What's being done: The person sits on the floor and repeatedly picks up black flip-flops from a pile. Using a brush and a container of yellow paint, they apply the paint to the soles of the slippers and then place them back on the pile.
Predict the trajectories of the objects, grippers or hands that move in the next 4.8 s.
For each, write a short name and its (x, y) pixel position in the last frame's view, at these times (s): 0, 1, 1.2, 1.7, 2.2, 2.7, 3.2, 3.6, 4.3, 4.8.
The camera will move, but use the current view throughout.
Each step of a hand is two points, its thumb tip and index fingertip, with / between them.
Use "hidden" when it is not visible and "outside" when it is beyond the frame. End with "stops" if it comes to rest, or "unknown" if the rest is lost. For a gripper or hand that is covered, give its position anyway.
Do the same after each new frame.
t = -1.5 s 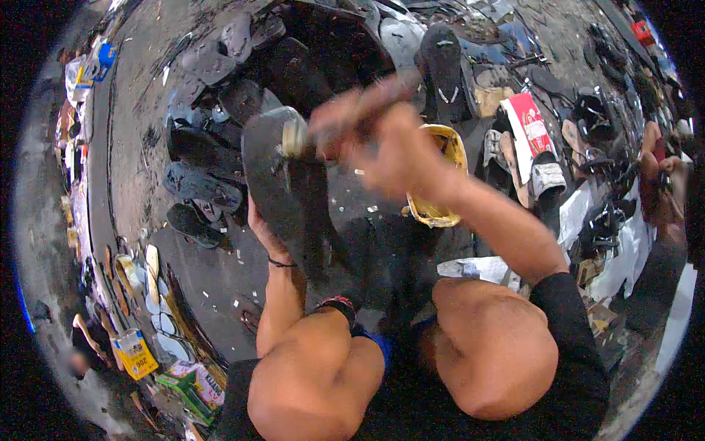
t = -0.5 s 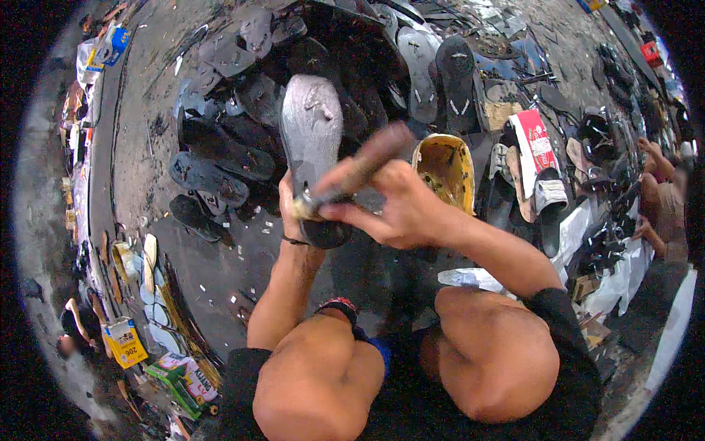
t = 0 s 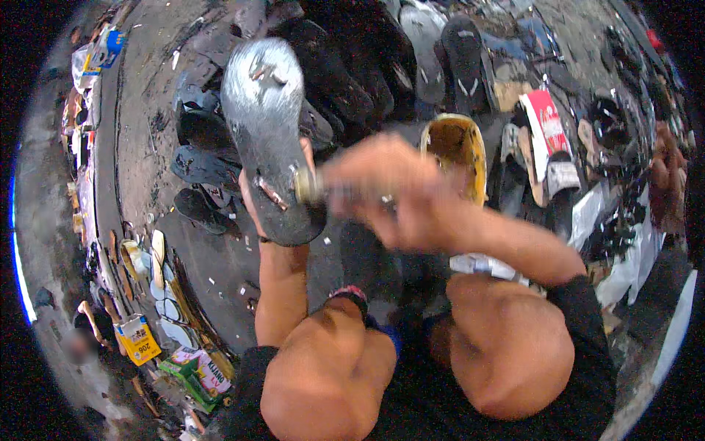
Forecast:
black flip-flop: (272, 138) (220, 101) (194, 108) (200, 104) stops
black flip-flop: (250, 300) (250, 300) (250, 300) (297, 251) (326, 210) (324, 184) (337, 191) (310, 188) (289, 223) (311, 153)
wooden-handled brush: (358, 192) (426, 181) (428, 177) (506, 166) (503, 195) (352, 192) (322, 172) (384, 66) (500, 211) (333, 120)
left hand: (245, 160)/(266, 138) (224, 126)/(237, 105) (208, 138)/(214, 123) (317, 273)/(284, 262) (358, 220)/(341, 195) (300, 167)/(322, 150) (284, 175)/(312, 156) (268, 186)/(284, 163) (280, 247)/(305, 238) (278, 160)/(312, 145)
right hand: (355, 224)/(331, 206) (406, 204)/(404, 189) (416, 190)/(414, 178) (488, 171)/(500, 164) (495, 200)/(487, 190) (344, 207)/(325, 193) (328, 192)/(323, 176) (360, 93)/(348, 72) (489, 218)/(495, 208) (325, 139)/(308, 120)

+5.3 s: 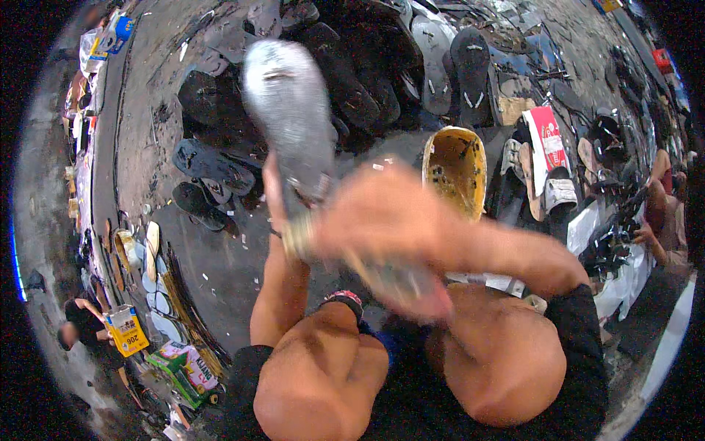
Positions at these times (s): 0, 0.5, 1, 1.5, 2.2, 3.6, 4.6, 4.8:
black flip-flop: (293, 130) (290, 142) (281, 83) (461, 62) (468, 69) stops
wooden-handled brush: (369, 265) (364, 327) (388, 216) (514, 226) (524, 196) (539, 34) (607, 82) (564, 139)
left hand: (265, 156)/(299, 134) (274, 142)/(300, 130) (231, 106)/(255, 96) (431, 66)/(426, 60) (421, 80)/(423, 69) (390, 46)/(376, 41) (316, 64)/(315, 54) (385, 132)/(384, 121)
right hand: (348, 243)/(315, 231) (357, 293)/(337, 285) (385, 234)/(373, 216) (502, 226)/(502, 220) (507, 197)/(511, 191) (532, 53)/(533, 46) (595, 81)/(602, 85) (563, 132)/(562, 138)

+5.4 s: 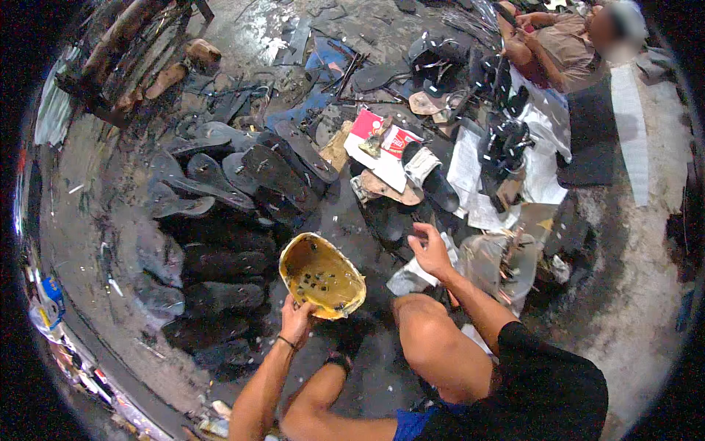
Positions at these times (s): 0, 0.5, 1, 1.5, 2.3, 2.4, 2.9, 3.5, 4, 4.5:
yellow plastic container: (322, 276) outside hidden (97, 31) hidden hidden outside outside outside outside
left hand: (313, 304)/(306, 290) outside/(219, 437) (88, 397)/(91, 385) (93, 78)/(109, 75) unknown
right hand: (411, 238)/(416, 226) (507, 349)/(506, 343) (512, 273)/(513, 262) (549, 114)/(548, 103) outside outside outside outside outside outside

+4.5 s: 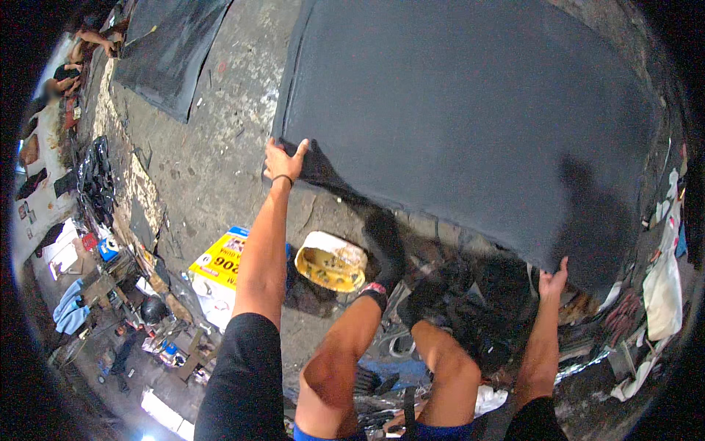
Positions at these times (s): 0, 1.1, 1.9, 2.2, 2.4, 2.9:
large dark rubber sheet: (463, 121) (374, 57) (460, 23) (453, 34) (437, 102) (437, 102)
left hand: (304, 142)/(275, 139) (212, 185)/(203, 192) (353, 232)/(343, 249) (427, 217)/(426, 235) (446, 265)/(425, 267) (627, 283)/(627, 281)
right hand: (566, 256)/(556, 248) (582, 148)/(584, 160) unknown

